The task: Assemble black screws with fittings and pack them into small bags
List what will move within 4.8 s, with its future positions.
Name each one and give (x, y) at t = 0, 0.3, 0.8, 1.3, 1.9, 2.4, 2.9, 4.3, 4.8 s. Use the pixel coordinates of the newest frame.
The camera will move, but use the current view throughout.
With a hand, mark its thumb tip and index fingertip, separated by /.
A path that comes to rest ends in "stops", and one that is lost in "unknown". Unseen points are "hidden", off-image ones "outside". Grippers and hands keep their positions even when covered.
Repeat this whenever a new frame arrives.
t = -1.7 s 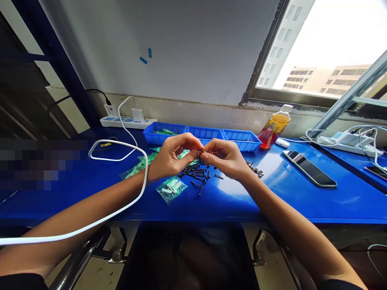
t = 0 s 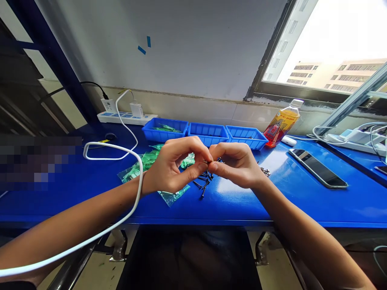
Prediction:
black screw with metal fitting: (209, 164) (208, 163) (208, 156) (203, 149) (204, 149) (204, 146) (204, 147) stops
left hand: (212, 166)/(209, 165) (212, 166)/(210, 165) (202, 158)/(207, 160) (200, 152)/(204, 150) (201, 152)/(205, 150) (202, 147)/(204, 144) (200, 148)/(202, 148) (202, 150)/(205, 146) (201, 149)/(203, 149)
right hand: (207, 169)/(211, 170) (206, 170)/(211, 170) (206, 157)/(207, 164) (204, 149)/(205, 156) (204, 151)/(204, 156) (205, 150)/(205, 154) (206, 151)/(206, 156) (204, 153)/(204, 158) (205, 153)/(208, 161)

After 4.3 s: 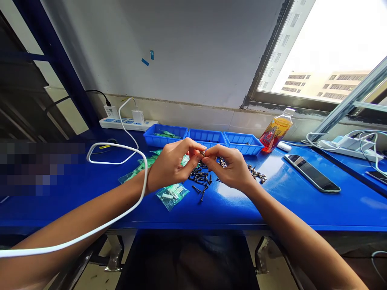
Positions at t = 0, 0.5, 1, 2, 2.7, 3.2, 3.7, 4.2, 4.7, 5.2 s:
black screw with metal fitting: (203, 153) (202, 155) (203, 153) (248, 133) hidden hidden hidden hidden hidden hidden
left hand: (201, 156)/(203, 152) (199, 155)/(202, 155) (203, 153)/(201, 152) (208, 177)/(208, 170) (203, 176)/(206, 175) (204, 167)/(206, 165) (202, 158)/(200, 157) (200, 157)/(197, 158) stops
right hand: (202, 158)/(202, 163) (204, 159)/(206, 166) (204, 157)/(204, 160) (247, 133)/(244, 135) (214, 165)/(209, 164) (213, 154)/(203, 151) (203, 155)/(198, 156) (205, 157)/(201, 159) (204, 159)/(201, 161) (204, 162)/(202, 165)

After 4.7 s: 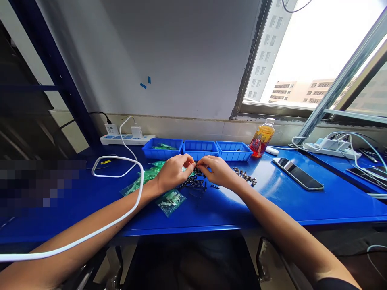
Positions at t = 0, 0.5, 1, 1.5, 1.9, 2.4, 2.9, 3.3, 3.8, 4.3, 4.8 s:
left hand: (194, 164)/(193, 167) (193, 166)/(193, 168) (194, 162)/(194, 161) (194, 160)/(195, 159) (194, 162)/(197, 161) (193, 164)/(196, 162) (196, 167)/(197, 166) (196, 167)/(196, 169) (196, 166)/(197, 167) (194, 163)/(197, 163) (195, 164)/(198, 163)
right hand: (198, 167)/(195, 169) (198, 170)/(197, 173) (198, 162)/(196, 163) (200, 161)/(197, 163) (197, 164)/(198, 168) (197, 162)/(202, 169) (198, 162)/(202, 170) (195, 158)/(204, 171) (196, 159)/(204, 173) (196, 166)/(199, 171) (199, 165)/(202, 171)

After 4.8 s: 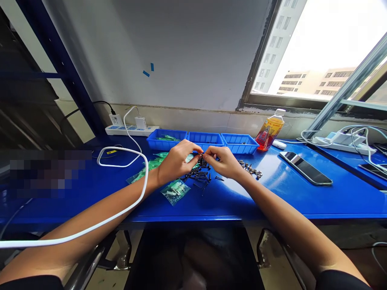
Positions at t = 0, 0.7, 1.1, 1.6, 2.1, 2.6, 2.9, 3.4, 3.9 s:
left hand: (199, 155)/(203, 154) (199, 155)/(203, 156) (199, 154)/(203, 154) (200, 155)/(202, 155) (201, 156)/(203, 156) (201, 155)/(200, 153) (201, 156)/(202, 155) (204, 153)/(199, 162) (202, 157)/(200, 164)

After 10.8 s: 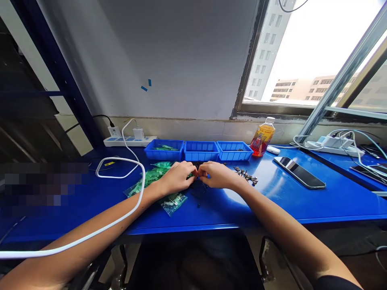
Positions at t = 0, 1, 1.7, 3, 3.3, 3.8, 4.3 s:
right hand: (202, 179)/(201, 180) (203, 173)/(201, 175) (201, 173)/(201, 174) (203, 172)/(198, 174) (203, 170)/(197, 173) (202, 172)/(196, 174) (203, 170)/(197, 168)

